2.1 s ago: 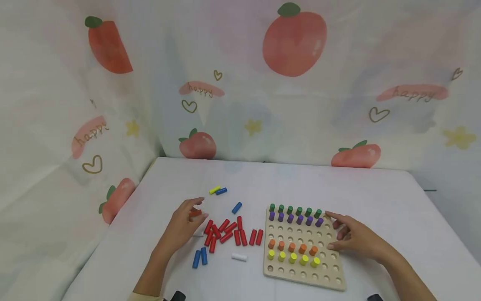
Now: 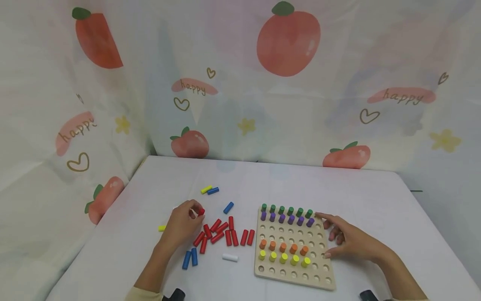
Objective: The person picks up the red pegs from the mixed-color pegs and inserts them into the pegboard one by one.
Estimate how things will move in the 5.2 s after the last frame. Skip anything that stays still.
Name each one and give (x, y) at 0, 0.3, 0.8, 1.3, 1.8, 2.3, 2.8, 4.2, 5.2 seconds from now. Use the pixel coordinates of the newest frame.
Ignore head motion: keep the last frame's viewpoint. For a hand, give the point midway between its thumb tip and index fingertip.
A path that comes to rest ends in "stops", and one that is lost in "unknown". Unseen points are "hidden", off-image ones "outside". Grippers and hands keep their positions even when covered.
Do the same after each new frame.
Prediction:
red peg: (201, 212) (209, 208) (224, 207) (243, 209) (257, 208) (260, 219) (264, 222) stops
left hand: (213, 213) (220, 210) (236, 210) (254, 212) (268, 211) (271, 220) (274, 223) (274, 225) (257, 223)

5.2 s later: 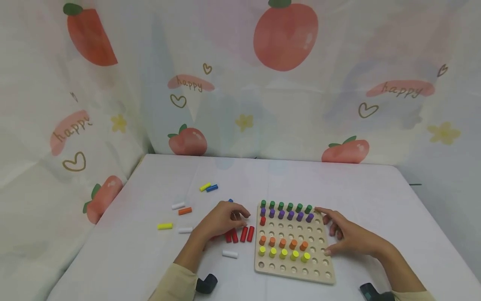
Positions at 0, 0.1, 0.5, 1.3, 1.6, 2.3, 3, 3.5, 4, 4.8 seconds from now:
left hand: (256, 220) (254, 219) (243, 216) (216, 223) (211, 228) (209, 235) (205, 235) (205, 231) (208, 230) (209, 233)

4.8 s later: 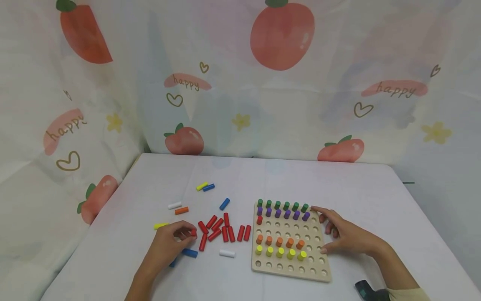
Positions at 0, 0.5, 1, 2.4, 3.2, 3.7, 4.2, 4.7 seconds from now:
red peg: (193, 232) (193, 225) (204, 218) (238, 206) (254, 206) (262, 208) (267, 209) (268, 212)
left hand: (206, 233) (205, 227) (215, 219) (249, 209) (265, 209) (272, 210) (279, 212) (279, 214)

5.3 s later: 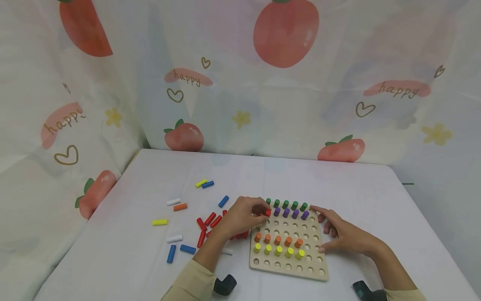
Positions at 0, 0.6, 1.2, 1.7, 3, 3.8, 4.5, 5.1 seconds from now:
left hand: (278, 215) (277, 217) (277, 217) (277, 217) (279, 219) (278, 219) (274, 217) (251, 220)

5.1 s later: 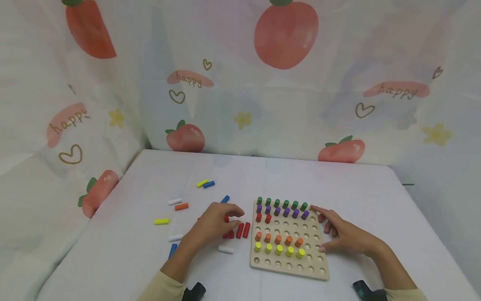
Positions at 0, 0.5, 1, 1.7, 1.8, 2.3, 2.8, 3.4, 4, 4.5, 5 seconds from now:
red peg: (202, 222) (202, 222) (202, 222) (196, 222) (195, 222) (193, 222) (192, 222) (193, 220) (195, 222) (195, 221) (196, 215)
left hand: (251, 219) (239, 218) (225, 218) (211, 221) (210, 221) (201, 221) (201, 220) (203, 217) (207, 220) (207, 223) (208, 217)

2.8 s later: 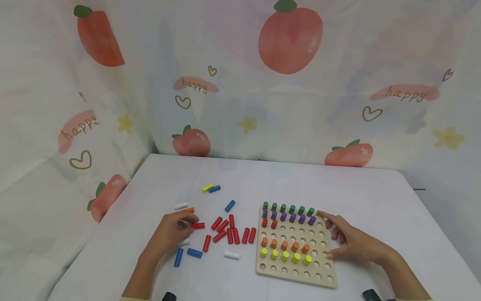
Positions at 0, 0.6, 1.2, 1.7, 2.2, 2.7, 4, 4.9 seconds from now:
red peg: (198, 226) (199, 225) (201, 226) (201, 225) (202, 219) (217, 211) (252, 208) (275, 212)
left hand: (206, 224) (209, 221) (212, 224) (213, 227) (213, 221) (227, 213) (262, 211) (285, 215)

